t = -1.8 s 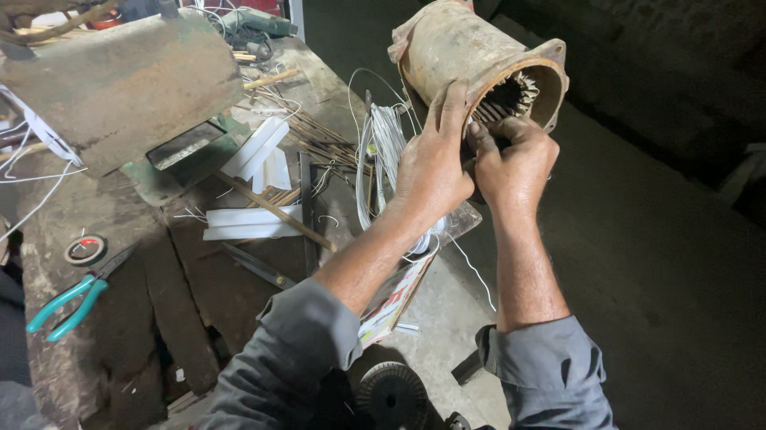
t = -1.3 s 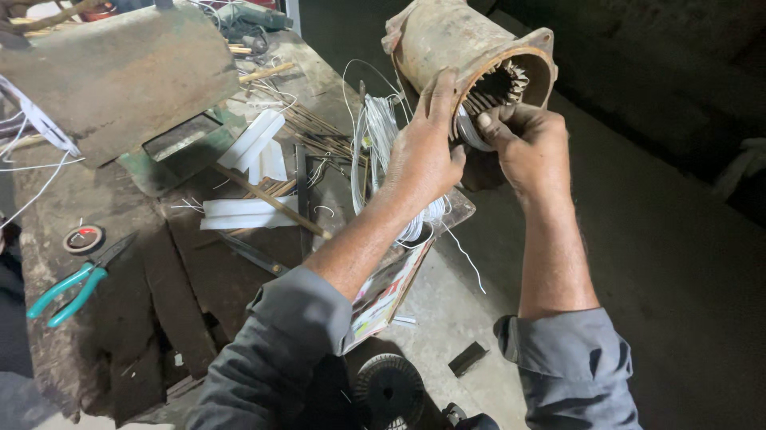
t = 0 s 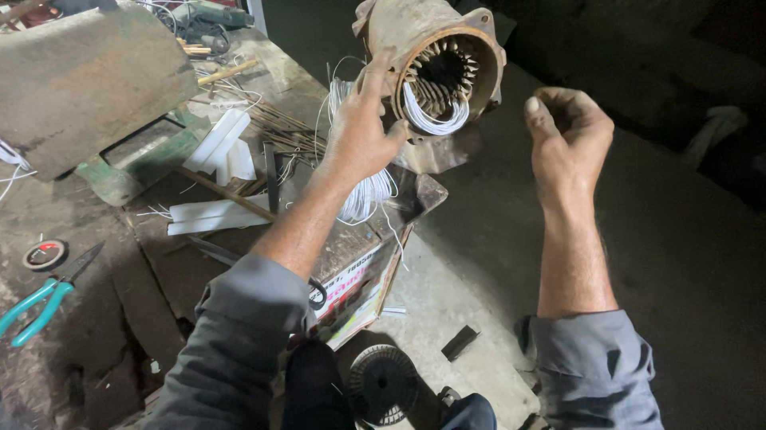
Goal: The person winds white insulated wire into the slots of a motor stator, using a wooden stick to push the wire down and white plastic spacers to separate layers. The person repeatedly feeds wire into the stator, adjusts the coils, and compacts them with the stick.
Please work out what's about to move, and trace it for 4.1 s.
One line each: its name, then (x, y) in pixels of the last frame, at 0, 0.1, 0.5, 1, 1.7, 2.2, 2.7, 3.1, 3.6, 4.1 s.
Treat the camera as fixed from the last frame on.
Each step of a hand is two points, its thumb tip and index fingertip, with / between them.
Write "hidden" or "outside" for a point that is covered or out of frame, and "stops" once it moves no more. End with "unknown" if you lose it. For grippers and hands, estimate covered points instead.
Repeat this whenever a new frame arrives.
rusty cylindrical motor stator: (431, 62) (434, 61) (440, 61) (444, 66) (438, 60) (448, 66) (461, 64) (458, 61) (423, 78) (428, 111)
bundle of white insulated wire coils: (357, 179) (357, 179) (357, 179) (357, 179) (357, 179) (357, 179) (357, 179) (357, 171) (390, 179) (441, 192)
left hand: (406, 125)/(388, 43) (407, 125)/(388, 42) (417, 127)/(389, 47) (426, 106)/(376, 33) (421, 81)/(375, 39) unknown
right hand: (527, 102)/(531, 100) (524, 111)/(530, 106) (454, 142)/(453, 125) (443, 136)/(447, 127) (450, 159)/(483, 133) (469, 149)/(468, 136) (483, 149)/(474, 126) (503, 147)/(485, 142) (520, 161)/(508, 172) (535, 327)/(536, 336)

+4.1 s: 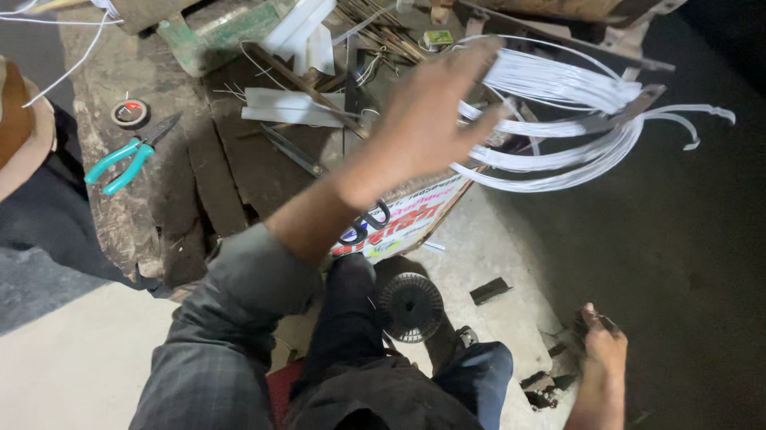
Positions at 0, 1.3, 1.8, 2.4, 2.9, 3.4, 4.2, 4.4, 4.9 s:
rusty cylindrical motor stator: (563, 10) (533, 16) (585, 48) (578, 49) (578, 49) (578, 49) outside outside outside
bundle of white insulated wire coils: (553, 119) (621, 122) stops
left hand: (497, 115)/(491, 37) outside (518, 75)/outside (467, 170)/(490, 113) (497, 202)/(513, 144) (508, 223)/(516, 201) (536, 92)/(490, 32) (534, 97)/(482, 36) (532, 103)/(479, 38)
right hand: (588, 298)/(585, 307) (546, 307)/(539, 308) (673, 307)/(661, 308) (477, 336)/(487, 311) (452, 337)/(454, 307) (474, 343)/(476, 313) (563, 93)/(643, 47) (566, 97)/(637, 49) (556, 109)/(642, 63)

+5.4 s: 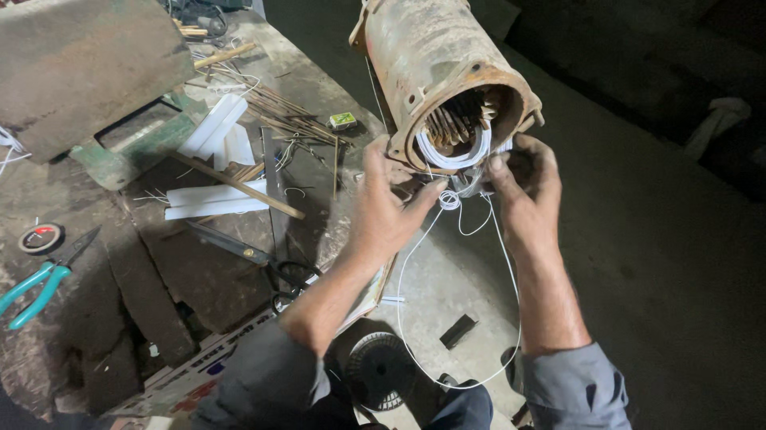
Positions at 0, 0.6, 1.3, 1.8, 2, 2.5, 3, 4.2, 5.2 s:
rusty cylindrical motor stator: (443, 78) (448, 93) (448, 93) (448, 93) (448, 93) (448, 93) (448, 93) (448, 69) (443, 68)
flat wooden stick: (237, 185) (237, 185) (237, 185) (237, 185) (237, 185) (243, 168) (483, 242) (446, 234) (435, 212)
left hand: (441, 184)/(396, 134) (419, 170)/(374, 125) (427, 175)/(414, 168) (321, 175)/(313, 176) (252, 175)/(245, 170) (268, 185)/(283, 161) (446, 419)/(457, 406) (489, 59)/(491, 20) (489, 74)/(501, 60)
right hand: (495, 161)/(512, 141) (480, 182)/(501, 176) (469, 206)/(480, 202) (492, 320)/(496, 302) outside/(412, 402) (396, 388)/(392, 364) (553, 239)/(462, 202) (407, 279)/(414, 264) (403, 209)/(401, 208)

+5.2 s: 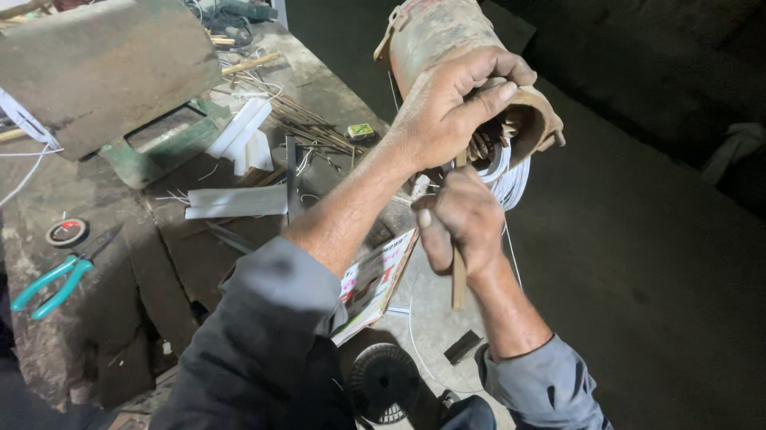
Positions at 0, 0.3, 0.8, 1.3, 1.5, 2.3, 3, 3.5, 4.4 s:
rusty cylindrical motor stator: (469, 84) (469, 87) (471, 91) (471, 86) (471, 88) (474, 99) (470, 93) stops
flat wooden stick: (460, 221) (478, 248) (460, 225) (474, 240) (473, 240) (454, 232) (488, 235) (488, 229) (501, 240)
right hand: (424, 218)/(423, 216) (440, 285)/(434, 274) (423, 235)/(441, 231) (434, 271)/(437, 263) (436, 271)/(438, 262) (417, 216)/(422, 222) (452, 222)/(446, 225) (455, 215)/(452, 222) (467, 243)/(463, 243)

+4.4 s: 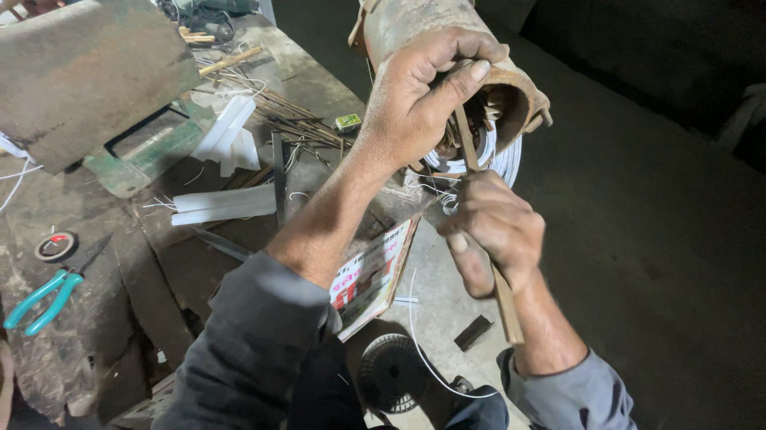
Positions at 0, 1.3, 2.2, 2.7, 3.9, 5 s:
rusty cylindrical motor stator: (450, 72) (454, 90) stops
flat wooden stick: (488, 227) (468, 327) (317, 248) (297, 199) stops
white plastic spacer strip: (224, 127) (224, 127) (224, 127) (224, 127) (224, 127) (233, 86)
left hand: (483, 67)/(494, 56) (385, 120)/(377, 79) (296, 193)/(312, 176) (320, 168)/(319, 154) (357, 199)/(349, 193) (208, 124)/(203, 119)
right hand: (452, 232)/(450, 232) outside (326, 353)/(326, 305) (389, 382)/(386, 357) (522, 259)/(515, 252) (624, 329)/(625, 318)

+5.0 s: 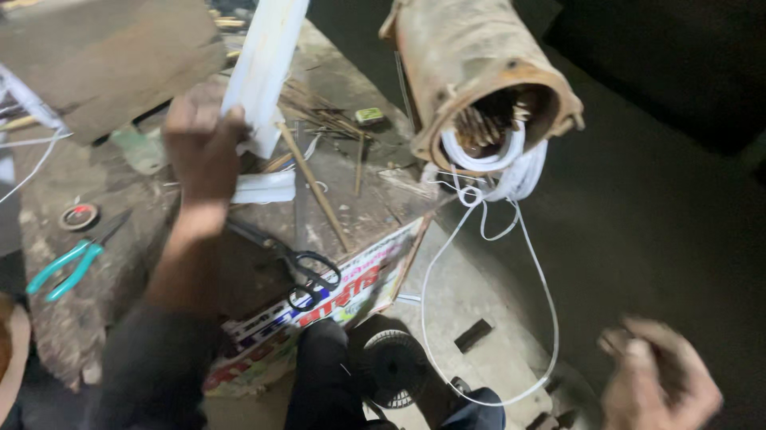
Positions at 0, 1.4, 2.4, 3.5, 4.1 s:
white plastic spacer strip: (263, 72) (510, 273) (557, 177) (525, 128) (513, 111)
left hand: (237, 107)/(232, 102) (487, 263)/(502, 218) (533, 215)/(543, 148) (500, 203)/(507, 116) (504, 197)/(502, 110)
right hand: (627, 338)/(630, 328) (546, 325)/(548, 316) (598, 233)/(582, 220) (546, 175)/(538, 156) (529, 139)/(537, 130)

